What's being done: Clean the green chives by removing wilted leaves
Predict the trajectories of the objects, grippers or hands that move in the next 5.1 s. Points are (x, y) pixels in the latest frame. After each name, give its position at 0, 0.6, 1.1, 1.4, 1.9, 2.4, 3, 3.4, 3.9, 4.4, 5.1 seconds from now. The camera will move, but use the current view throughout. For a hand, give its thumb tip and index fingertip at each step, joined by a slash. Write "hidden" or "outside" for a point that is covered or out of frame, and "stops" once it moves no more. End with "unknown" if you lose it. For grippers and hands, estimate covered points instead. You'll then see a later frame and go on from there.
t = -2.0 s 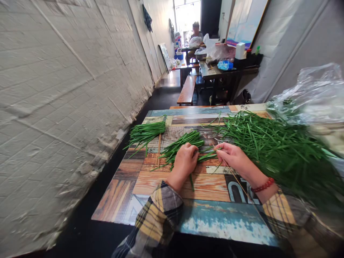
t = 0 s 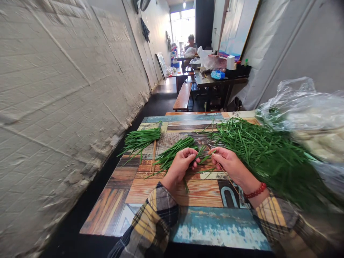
small bunch of green chives: (203, 158) (202, 160) (205, 159) (203, 163) (196, 167) (198, 166) (197, 168) (196, 167) (199, 165) (200, 165) (203, 161)
thin bamboo skewer: (218, 163) (213, 157) (214, 157) (213, 156) (209, 159) (210, 160) (209, 161) (209, 161) (209, 160) (208, 162) (210, 165)
left hand: (200, 154)/(198, 155) (201, 157)/(200, 156) (205, 161)/(204, 162) (202, 157)/(202, 160) (200, 154)/(199, 155) (199, 153)/(198, 160) (198, 154)/(199, 156) (199, 156)/(199, 156) (197, 157)/(199, 156) (197, 157)/(201, 158) (203, 160)/(206, 162)
right hand: (211, 155)/(209, 155) (210, 155)/(208, 154) (210, 156)/(207, 155) (210, 155)/(207, 153) (207, 159)/(204, 158) (206, 160)/(202, 156) (205, 162)/(200, 155) (205, 163)/(199, 156) (206, 163)/(200, 156) (204, 162)/(203, 147) (204, 160)/(204, 150)

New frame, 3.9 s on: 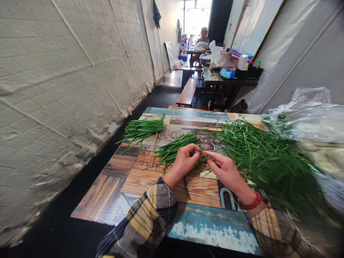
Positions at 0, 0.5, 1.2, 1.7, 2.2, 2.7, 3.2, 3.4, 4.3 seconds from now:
thin bamboo skewer: (211, 158) (210, 161) (213, 164) (217, 174) (216, 174) (211, 162) (211, 162) (211, 161) (216, 170)
left hand: (200, 154)/(202, 153) (199, 155)/(203, 156) (206, 158)/(208, 160) (193, 149)/(196, 150) (189, 152)/(190, 155) (197, 153)/(200, 153) (197, 153)/(200, 153) (196, 153)/(200, 154) (192, 156)/(194, 159)
right hand: (207, 161)/(202, 153) (207, 160)/(206, 145) (207, 158)/(207, 148) (205, 159)/(204, 157) (205, 159)/(203, 158) (206, 159)/(201, 155) (206, 159)/(201, 154) (205, 159)/(202, 152) (208, 154)/(205, 154)

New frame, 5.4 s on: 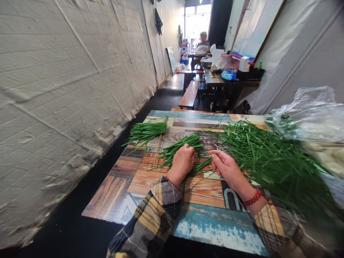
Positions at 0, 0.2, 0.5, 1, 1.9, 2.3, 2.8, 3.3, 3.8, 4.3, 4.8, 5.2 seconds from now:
thin bamboo skewer: (223, 174) (223, 174) (220, 170) (218, 166) (217, 164) stops
left hand: (193, 153)/(193, 157) (193, 153)/(194, 156) (197, 155)/(199, 156) (203, 154)/(201, 154) (205, 157)/(205, 160) (203, 153)/(203, 155) stops

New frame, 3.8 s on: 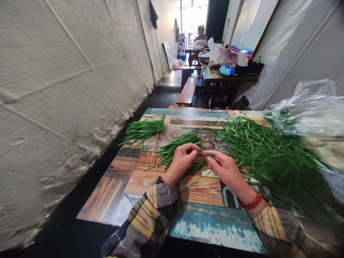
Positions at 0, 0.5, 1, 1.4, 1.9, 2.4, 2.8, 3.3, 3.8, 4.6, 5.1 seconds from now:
thin bamboo skewer: (214, 161) (215, 161) (215, 161) (215, 161) (213, 162) (215, 165) (219, 168) (219, 170) (219, 166) (219, 170) (217, 166)
left hand: (199, 152)/(201, 152) (200, 152)/(202, 153) (201, 151)/(202, 152) (201, 152)/(203, 152) (200, 153)/(202, 153) (204, 157)/(207, 159) (196, 153)/(199, 154) (194, 155)/(196, 157) (195, 157)/(202, 158) (188, 151)/(189, 152) (193, 151)/(196, 151)
right hand: (207, 158)/(202, 155) (207, 158)/(202, 152) (207, 158)/(202, 153) (207, 158)/(202, 153) (207, 158)/(204, 147) (208, 157)/(206, 148) (212, 152)/(209, 152) (211, 152)/(208, 152) (212, 151)/(208, 151) (211, 152)/(206, 152) (210, 154)/(205, 153)

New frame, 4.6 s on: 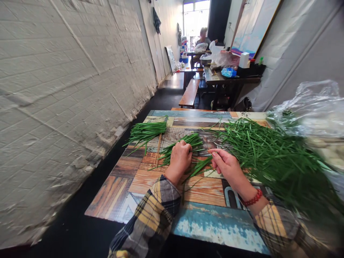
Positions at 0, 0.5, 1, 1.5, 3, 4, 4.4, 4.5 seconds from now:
thin bamboo skewer: (220, 171) (219, 167) (216, 160) (215, 160) (216, 163) (218, 164) (216, 162) (216, 162)
left hand: (190, 152)/(191, 152) (195, 152)/(198, 151) (202, 152)/(203, 153) (202, 153)/(204, 153) (200, 153)/(204, 155) (199, 151)/(200, 150) (203, 152)/(202, 153) (203, 153)/(203, 154)

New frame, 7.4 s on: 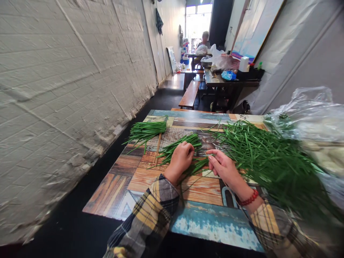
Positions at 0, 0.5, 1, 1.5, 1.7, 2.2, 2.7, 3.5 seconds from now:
small bunch of green chives: (197, 166) (198, 165) (198, 165) (200, 164) (200, 163) (201, 163) (203, 161) outside
thin bamboo skewer: (217, 165) (215, 165) (215, 163) (215, 162) (215, 161) (215, 161) (215, 168) outside
left hand: (193, 151)/(194, 153) (196, 152)/(197, 152) (198, 152)/(201, 153) (202, 154)/(204, 155) (202, 154)/(204, 154) (201, 154)/(203, 155) (204, 157)/(206, 157) unknown
right hand: (209, 156)/(206, 154) (208, 157)/(205, 155) (208, 158)/(205, 155) (209, 157)/(206, 154) (209, 158)/(206, 155) (209, 158)/(206, 154) (209, 156)/(205, 146) unknown

